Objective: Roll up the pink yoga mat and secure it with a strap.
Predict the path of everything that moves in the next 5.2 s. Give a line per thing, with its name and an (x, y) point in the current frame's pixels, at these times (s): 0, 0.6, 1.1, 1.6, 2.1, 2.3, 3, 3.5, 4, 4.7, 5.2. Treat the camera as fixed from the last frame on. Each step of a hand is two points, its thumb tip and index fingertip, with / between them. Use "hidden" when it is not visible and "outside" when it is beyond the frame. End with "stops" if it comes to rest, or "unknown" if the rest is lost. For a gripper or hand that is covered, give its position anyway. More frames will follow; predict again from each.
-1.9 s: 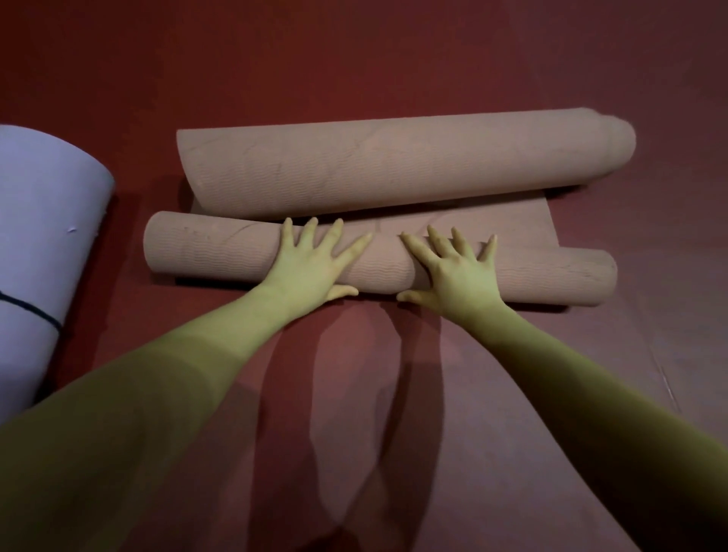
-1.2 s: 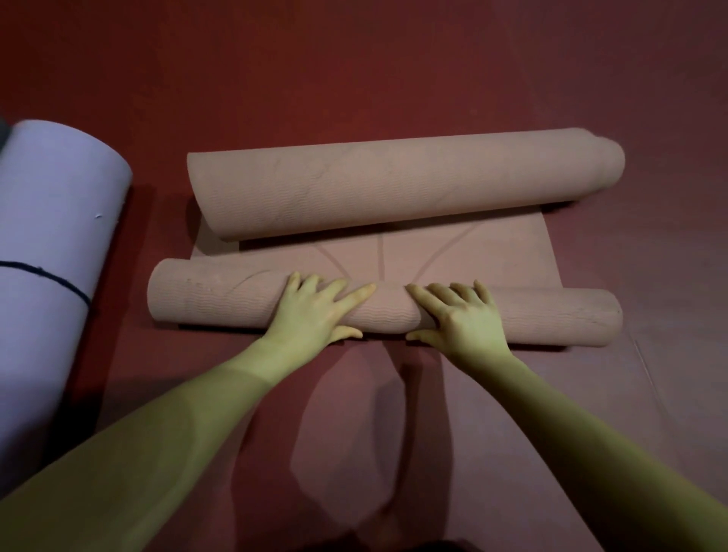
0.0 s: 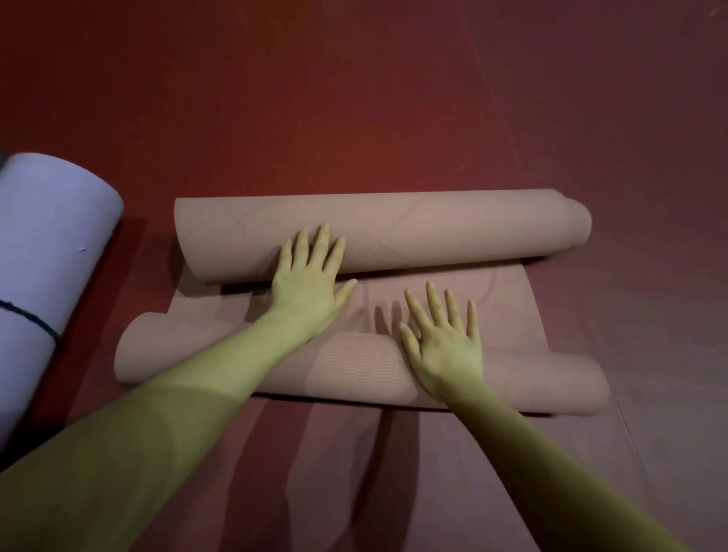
pink yoga mat: (373, 307) (378, 292) (377, 279) (374, 292) (374, 364) (377, 378) (372, 329) (377, 302) (380, 281) (378, 276) (382, 323)
left hand: (353, 277)/(338, 234) (368, 308)/(363, 269) (352, 344)/(363, 266) (352, 354)/(366, 290) (329, 469)/(348, 385) (358, 459)/(356, 386) (350, 294)/(335, 252) (363, 313)/(348, 269) (363, 329)/(351, 293) (356, 339)/(367, 261) (343, 416)/(351, 339)
right hand: (404, 325)/(409, 289) (401, 336)/(411, 306) (382, 347)/(400, 279) (394, 366)/(401, 307) (392, 455)/(401, 387) (392, 475)/(399, 397) (394, 359)/(402, 315) (409, 294)/(414, 267) (401, 289)/(407, 268) (405, 361)/(414, 289) (407, 426)/(417, 351)

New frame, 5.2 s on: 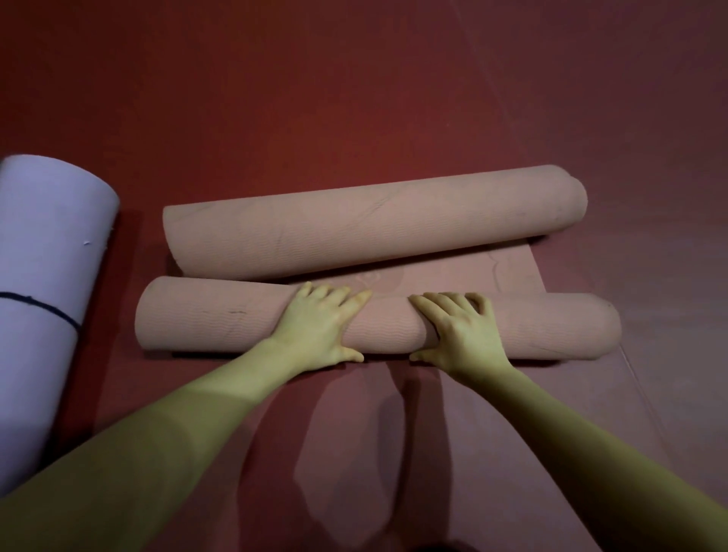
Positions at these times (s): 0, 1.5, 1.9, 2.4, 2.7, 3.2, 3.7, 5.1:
pink yoga mat: (381, 282) (382, 259) (379, 244) (381, 245) (379, 243) (380, 275) (386, 337) (382, 268)
left hand: (354, 372)/(353, 301) (384, 271)/(365, 235) (375, 241)/(358, 207) (378, 266)/(369, 240) (360, 314)/(368, 233) (362, 358)/(361, 287) (368, 435)/(365, 354) (382, 275)/(363, 233)
right hand: (415, 375)/(417, 305) (413, 245)/(417, 213) (406, 266)/(412, 242) (397, 279)/(414, 252) (407, 317)/(408, 238) (424, 369)/(425, 296) (433, 454)/(431, 365) (417, 245)/(421, 214)

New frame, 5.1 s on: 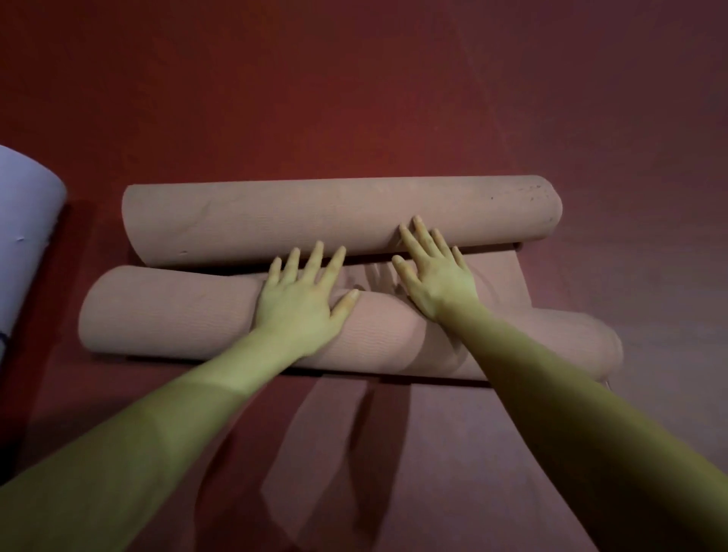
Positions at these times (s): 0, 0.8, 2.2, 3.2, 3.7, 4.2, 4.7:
pink yoga mat: (358, 280) (354, 264) (361, 338) (357, 340) (358, 300) (371, 287) (365, 283)
left hand: (357, 290)/(340, 242) (334, 281)/(326, 248) (334, 431)/(334, 336) (348, 292)/(326, 253) (344, 256)/(319, 219) (369, 290)/(356, 251) (358, 308)/(343, 267)
right hand: (398, 257)/(404, 223) (371, 289)/(383, 246) (402, 441)/(404, 345) (396, 386)/(396, 340) (400, 274)/(403, 239) (404, 275)/(411, 249) (399, 300)/(406, 258)

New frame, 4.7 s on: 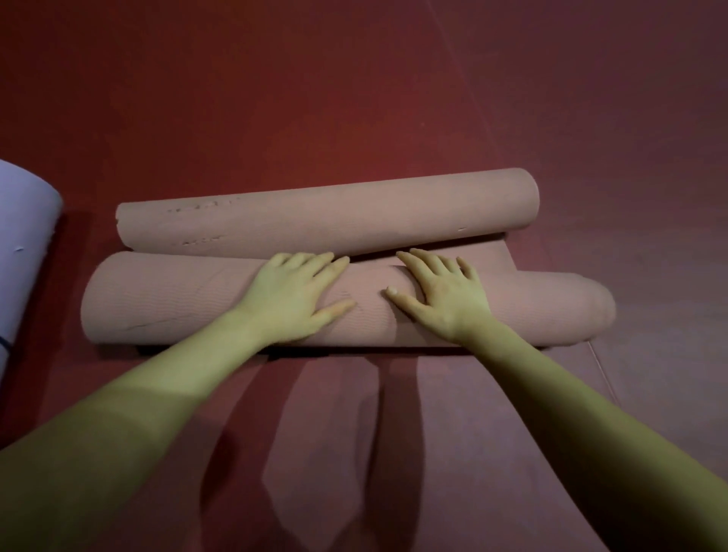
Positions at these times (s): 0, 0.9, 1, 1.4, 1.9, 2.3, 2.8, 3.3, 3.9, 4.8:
pink yoga mat: (358, 275) (366, 342) (368, 351) (362, 358) (350, 326) (344, 297) (351, 280) (345, 264) (346, 250) (349, 301)
left hand: (352, 299)/(337, 262) (340, 444)/(340, 344) (339, 459)/(340, 358) (349, 348)/(330, 311) (325, 277)/(302, 240) (314, 241)/(291, 206) (337, 258)/(321, 225) (326, 233)/(313, 206) (335, 246)/(332, 206) (330, 366)/(337, 272)
right hand: (392, 290)/(398, 251) (417, 442)/(413, 343) (419, 453)/(413, 352) (412, 388)/(406, 347) (404, 341)/(403, 299) (393, 261)/(395, 233) (386, 224)/(387, 198) (367, 249)/(370, 222) (357, 267)/(361, 223) (385, 372)/(376, 284)

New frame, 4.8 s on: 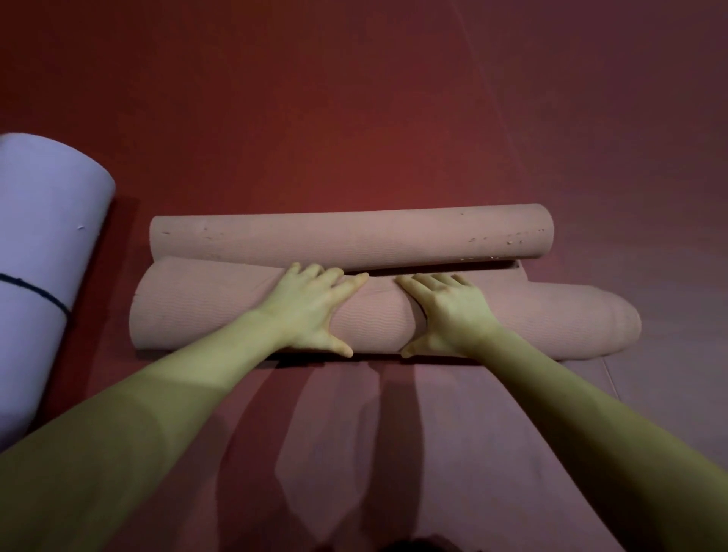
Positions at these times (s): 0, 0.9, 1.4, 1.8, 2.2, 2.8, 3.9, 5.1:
pink yoga mat: (375, 293) (372, 332) (367, 303) (367, 288) (371, 281) (370, 266) (372, 255) (368, 313)
left hand: (356, 350)/(365, 265) (364, 298)/(348, 271) (347, 246)/(332, 211) (349, 254)/(335, 219) (359, 253)/(337, 222) (357, 285)/(339, 252) (353, 302)/(355, 222) (363, 254)/(346, 233)
right hand: (405, 360)/(400, 279) (402, 363)/(396, 317) (392, 287)/(395, 255) (395, 251)/(399, 224) (404, 238)/(413, 221) (396, 237)/(404, 218) (411, 321)/(414, 241) (402, 298)/(405, 262)

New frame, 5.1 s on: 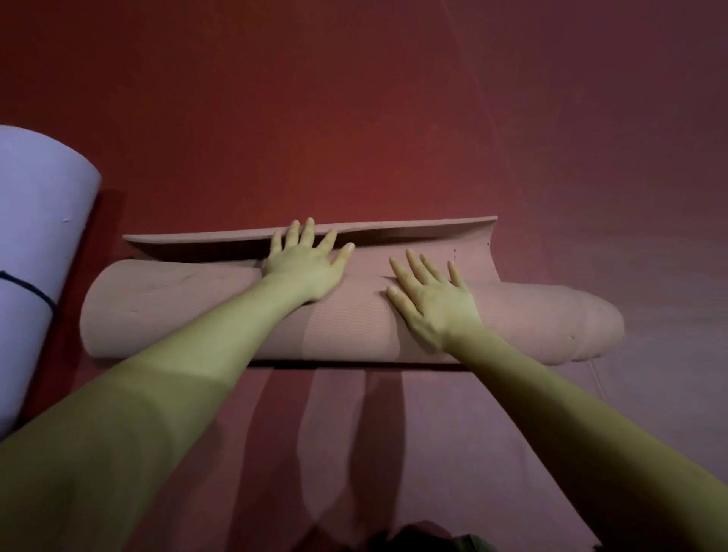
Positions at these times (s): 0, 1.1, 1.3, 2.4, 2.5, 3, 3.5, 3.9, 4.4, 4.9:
pink yoga mat: (355, 304) (369, 257) (366, 247) (363, 314) (361, 329) (350, 303) (326, 308) (379, 320) (427, 357) (426, 339)
black loop strap: hidden hidden hidden outside outside outside outside outside outside (686, 518)
left hand: (350, 246)/(334, 226) (365, 270)/(348, 234) (372, 245)/(362, 199) (349, 351)/(364, 263) (345, 367)/(362, 276) (355, 320)/(361, 256) (426, 348)/(429, 271) (493, 374)/(507, 282) (522, 408)/(571, 335) (524, 399)/(573, 305)
right hand: (388, 288)/(392, 253) (403, 231)/(406, 214) (406, 253)/(421, 217) (410, 369)/(421, 287) (407, 383)/(418, 298) (413, 321)/(432, 275) (487, 347)/(492, 309) (554, 405)/(559, 370) (587, 518)/(614, 498) (558, 452)/(596, 445)

